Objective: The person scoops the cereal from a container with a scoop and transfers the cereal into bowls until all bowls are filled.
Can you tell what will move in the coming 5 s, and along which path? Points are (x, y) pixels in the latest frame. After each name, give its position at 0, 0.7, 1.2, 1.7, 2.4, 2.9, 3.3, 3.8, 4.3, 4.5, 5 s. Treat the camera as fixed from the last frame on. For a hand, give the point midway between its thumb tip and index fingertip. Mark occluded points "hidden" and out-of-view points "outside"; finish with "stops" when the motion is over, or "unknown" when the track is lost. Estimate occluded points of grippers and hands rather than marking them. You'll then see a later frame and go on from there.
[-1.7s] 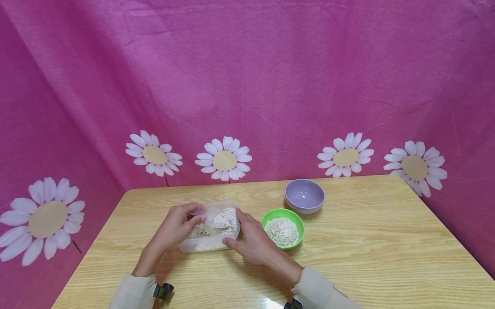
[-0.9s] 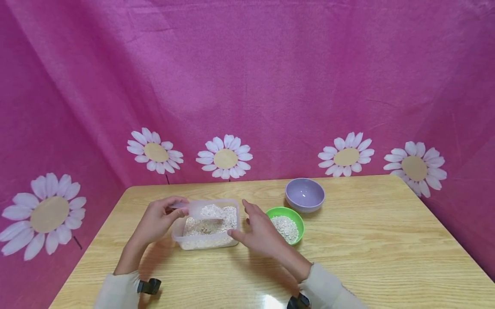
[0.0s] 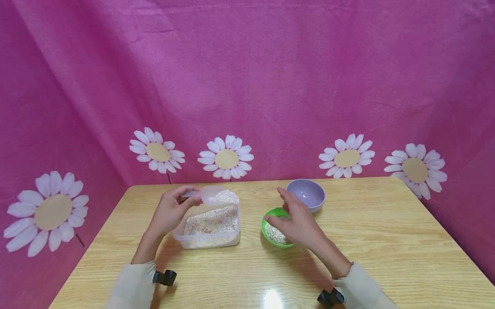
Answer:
translucent pale purple plastic scoop: (214, 196) (253, 185) (277, 184) (286, 186) (288, 180) (284, 181) (269, 179) (233, 189) (202, 202) (195, 205) (189, 208)
left hand: (206, 193) (245, 183) (270, 180) (279, 181) (284, 174) (280, 175) (263, 175) (227, 186) (196, 199) (189, 203) (184, 205)
right hand: (274, 200) (306, 194) (314, 196) (314, 196) (314, 196) (314, 196) (316, 193) (298, 197) (271, 205) (261, 209) (242, 216)

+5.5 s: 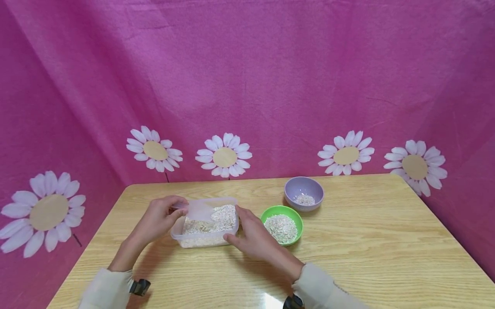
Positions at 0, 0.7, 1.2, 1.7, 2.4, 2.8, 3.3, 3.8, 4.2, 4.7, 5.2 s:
translucent pale purple plastic scoop: (198, 210) (215, 214) (217, 214) (208, 210) (193, 209) (194, 206) (213, 193) (247, 183) (271, 183) (285, 185) (289, 187)
left hand: (193, 206) (210, 209) (211, 211) (199, 207) (186, 206) (188, 204) (206, 192) (239, 181) (262, 181) (277, 181) (282, 180)
right hand: (234, 215) (234, 216) (233, 216) (243, 207) (267, 205) (279, 203) (290, 200) (304, 198) (315, 196) stops

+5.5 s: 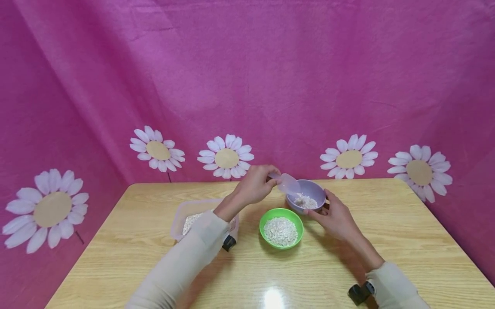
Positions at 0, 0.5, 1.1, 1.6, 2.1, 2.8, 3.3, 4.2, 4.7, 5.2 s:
translucent pale purple plastic scoop: (287, 184) (286, 183) (247, 184) (213, 196) (192, 206) (187, 206) (196, 209) (217, 215) (214, 214) (204, 211)
left hand: (282, 178) (280, 178) (240, 182) (208, 193) (186, 202) (185, 202) (193, 203) (210, 209) (207, 209) (198, 207)
right hand: (314, 198) (315, 196) (307, 194) (282, 201) (259, 210) (237, 215) (234, 216) (233, 216) (236, 215) (242, 209)

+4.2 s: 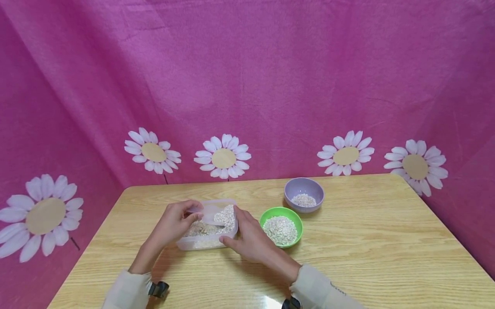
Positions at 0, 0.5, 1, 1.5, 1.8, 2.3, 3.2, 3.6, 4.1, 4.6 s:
translucent pale purple plastic scoop: (215, 215) (212, 214) (202, 212) (192, 206) (193, 201) (209, 188) (265, 179) (279, 181) (285, 187) (284, 177)
left hand: (208, 210) (205, 210) (196, 208) (182, 205) (183, 201) (199, 190) (254, 178) (270, 180) (278, 181) (279, 172)
right hand: (232, 217) (234, 215) (240, 209) (254, 204) (269, 200) (293, 196) (314, 196) stops

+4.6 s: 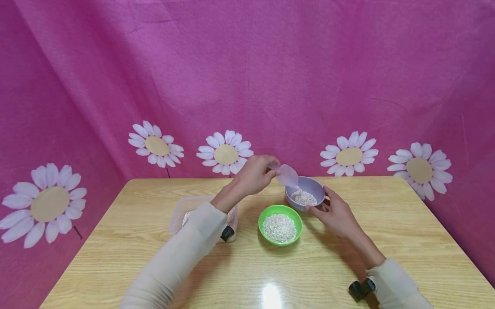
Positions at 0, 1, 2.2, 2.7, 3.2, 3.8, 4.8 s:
translucent pale purple plastic scoop: (286, 175) (241, 179) (186, 204) (183, 204) (197, 207) (215, 208) (204, 206)
left hand: (281, 170) (233, 176) (182, 199) (182, 198) (194, 200) (209, 203) (197, 203)
right hand: (315, 194) (316, 191) (258, 206) (238, 213) (233, 214) (233, 214) (239, 210)

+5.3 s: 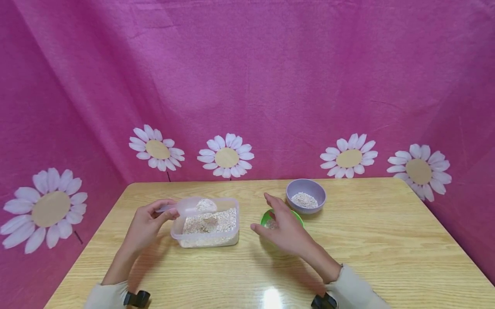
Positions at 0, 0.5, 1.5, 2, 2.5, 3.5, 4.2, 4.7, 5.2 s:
translucent pale purple plastic scoop: (192, 206) (195, 200) (244, 181) (270, 178) (286, 185) (287, 180) (255, 177) (212, 193) (192, 206)
left hand: (184, 205) (186, 200) (233, 180) (259, 177) (279, 181) (281, 174) (247, 175) (206, 190) (187, 202)
right hand: (261, 206) (280, 202) (307, 197) (315, 198) (315, 197) (315, 197) (323, 190) (304, 196) (279, 203)

